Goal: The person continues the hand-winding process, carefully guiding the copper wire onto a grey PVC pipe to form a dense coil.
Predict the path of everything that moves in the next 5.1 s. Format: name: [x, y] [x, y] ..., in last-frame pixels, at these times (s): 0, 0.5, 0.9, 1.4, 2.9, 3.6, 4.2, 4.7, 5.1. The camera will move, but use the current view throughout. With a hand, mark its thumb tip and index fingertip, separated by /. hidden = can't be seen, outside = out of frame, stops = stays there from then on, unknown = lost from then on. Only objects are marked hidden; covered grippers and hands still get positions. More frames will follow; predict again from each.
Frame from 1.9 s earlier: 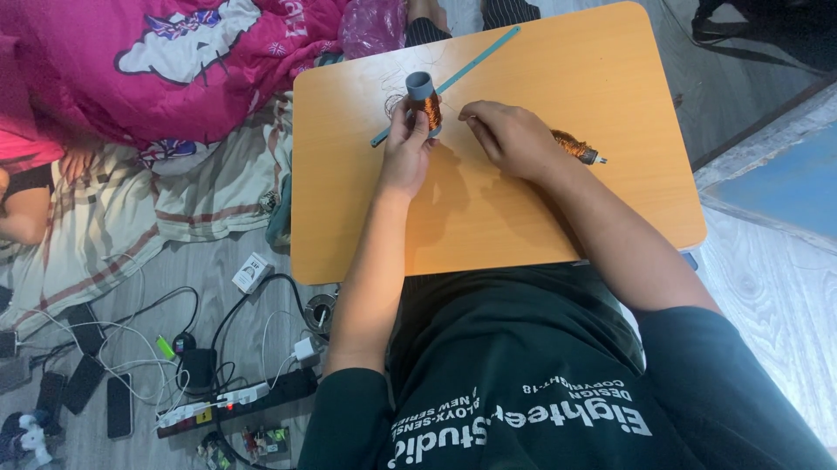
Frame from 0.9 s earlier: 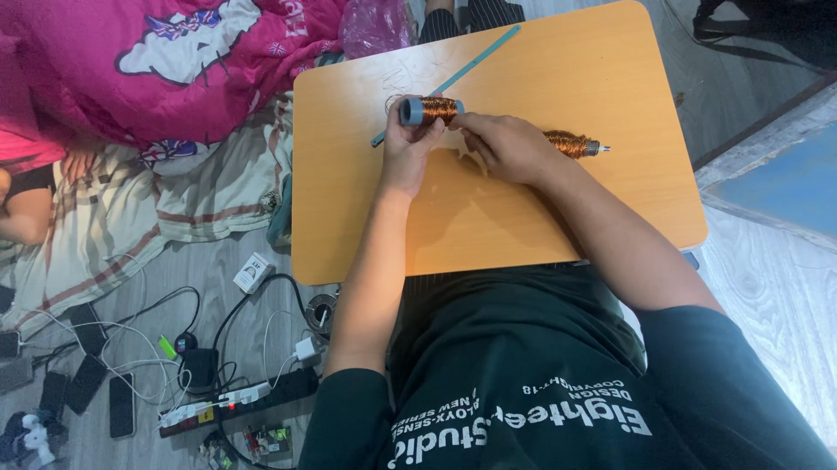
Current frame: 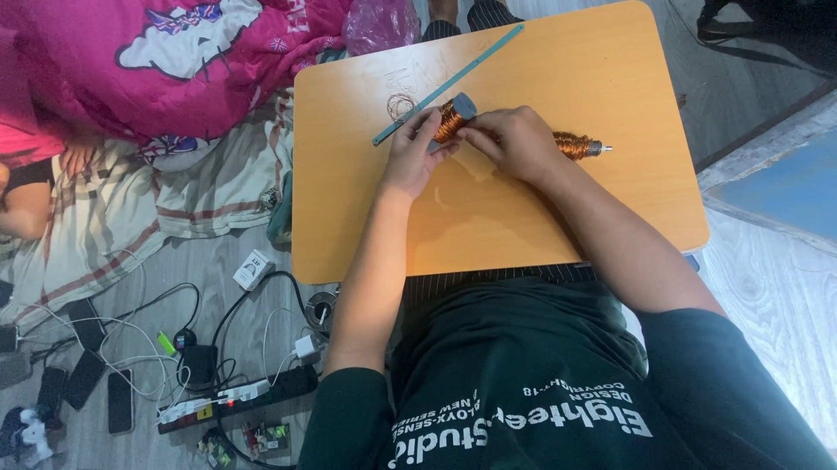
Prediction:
grey PVC pipe wound with copper wire: [449, 121] [447, 130] [446, 134] [429, 131] [458, 152] [467, 152] [462, 151] [468, 149] [470, 151]
left hand: [438, 113]/[443, 109] [437, 113]/[452, 109] [444, 117]/[452, 110] [417, 108]/[443, 120] [467, 147]/[477, 129] [494, 168]/[482, 148] [483, 170]/[470, 126] [478, 169]/[469, 110] [485, 167]/[473, 136]
right hand: [461, 131]/[461, 127] [464, 132]/[466, 132] [460, 135]/[465, 135] [467, 128]/[469, 128] [482, 112]/[486, 120] [468, 134]/[470, 136] [465, 154]/[474, 125] [462, 158]/[473, 138] [479, 125]/[499, 138]

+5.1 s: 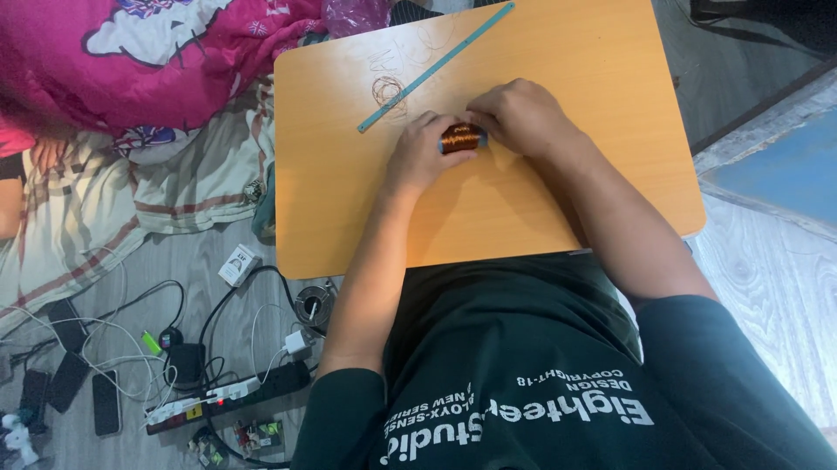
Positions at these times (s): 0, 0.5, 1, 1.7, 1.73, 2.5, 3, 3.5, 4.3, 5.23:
grey PVC pipe wound with copper wire: [460, 138] [446, 123] [441, 125] [437, 126] [437, 125] [436, 123] [437, 124] [438, 125] [432, 93] [426, 104]
left hand: [476, 155]/[463, 122] [457, 145]/[444, 111] [446, 151]/[419, 109] [486, 258]/[479, 237] [492, 258]/[485, 236] [542, 282]/[516, 281] [483, 324]/[503, 315] [413, 88]/[419, 78] [442, 100]/[429, 70] [419, 87]/[430, 72]
right hand: [469, 111]/[490, 124] [462, 137]/[458, 121] [454, 124]/[447, 115] [452, 125]/[445, 111] [452, 125]/[445, 111] [450, 125]/[447, 111] [453, 122]/[449, 111] [469, 122]/[445, 105] [457, 112]/[452, 95] [455, 104]/[457, 113]

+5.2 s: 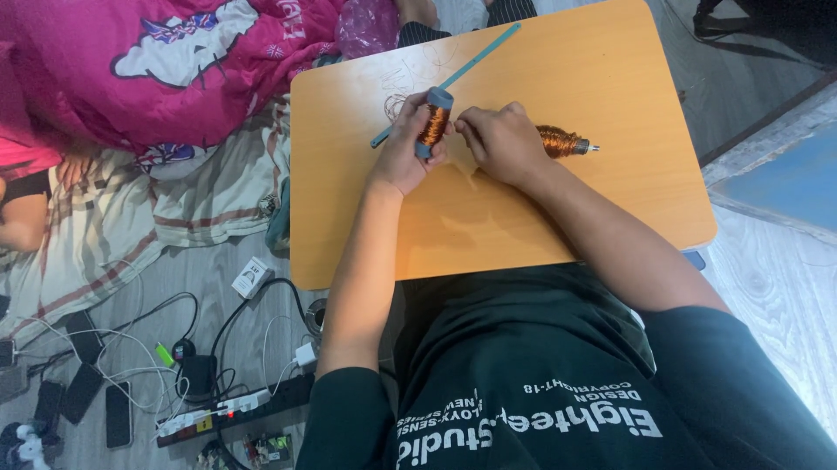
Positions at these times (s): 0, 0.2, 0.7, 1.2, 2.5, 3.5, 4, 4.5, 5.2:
left hand: [426, 108]/[437, 93] [437, 110]/[444, 106] [417, 105]/[445, 114] [444, 111]/[447, 133] [456, 118]/[453, 136] [457, 120]/[453, 136] [457, 121]/[452, 138] [455, 120]/[452, 136] [444, 119]/[444, 133]
right hand: [461, 123]/[464, 132] [461, 130]/[467, 137] [460, 137]/[467, 140] [474, 122]/[476, 128] [648, 257]/[682, 220] [652, 250]/[699, 238] [649, 251]/[703, 236] [693, 240]/[696, 238] [680, 255]/[683, 234]

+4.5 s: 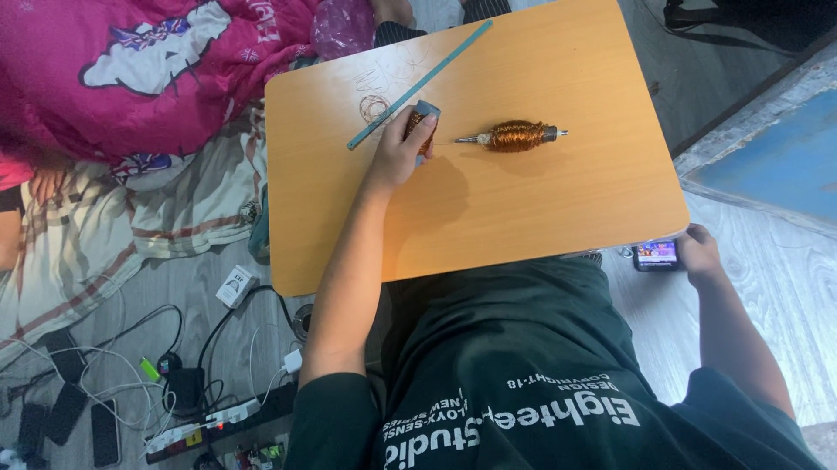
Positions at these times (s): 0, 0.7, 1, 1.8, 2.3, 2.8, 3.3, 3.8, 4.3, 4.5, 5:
right hand: [675, 226]/[678, 224] [663, 242]/[665, 221] [668, 225]/[672, 224] [662, 230]/[668, 224] [664, 232]/[666, 226] [670, 221]/[668, 223] stops

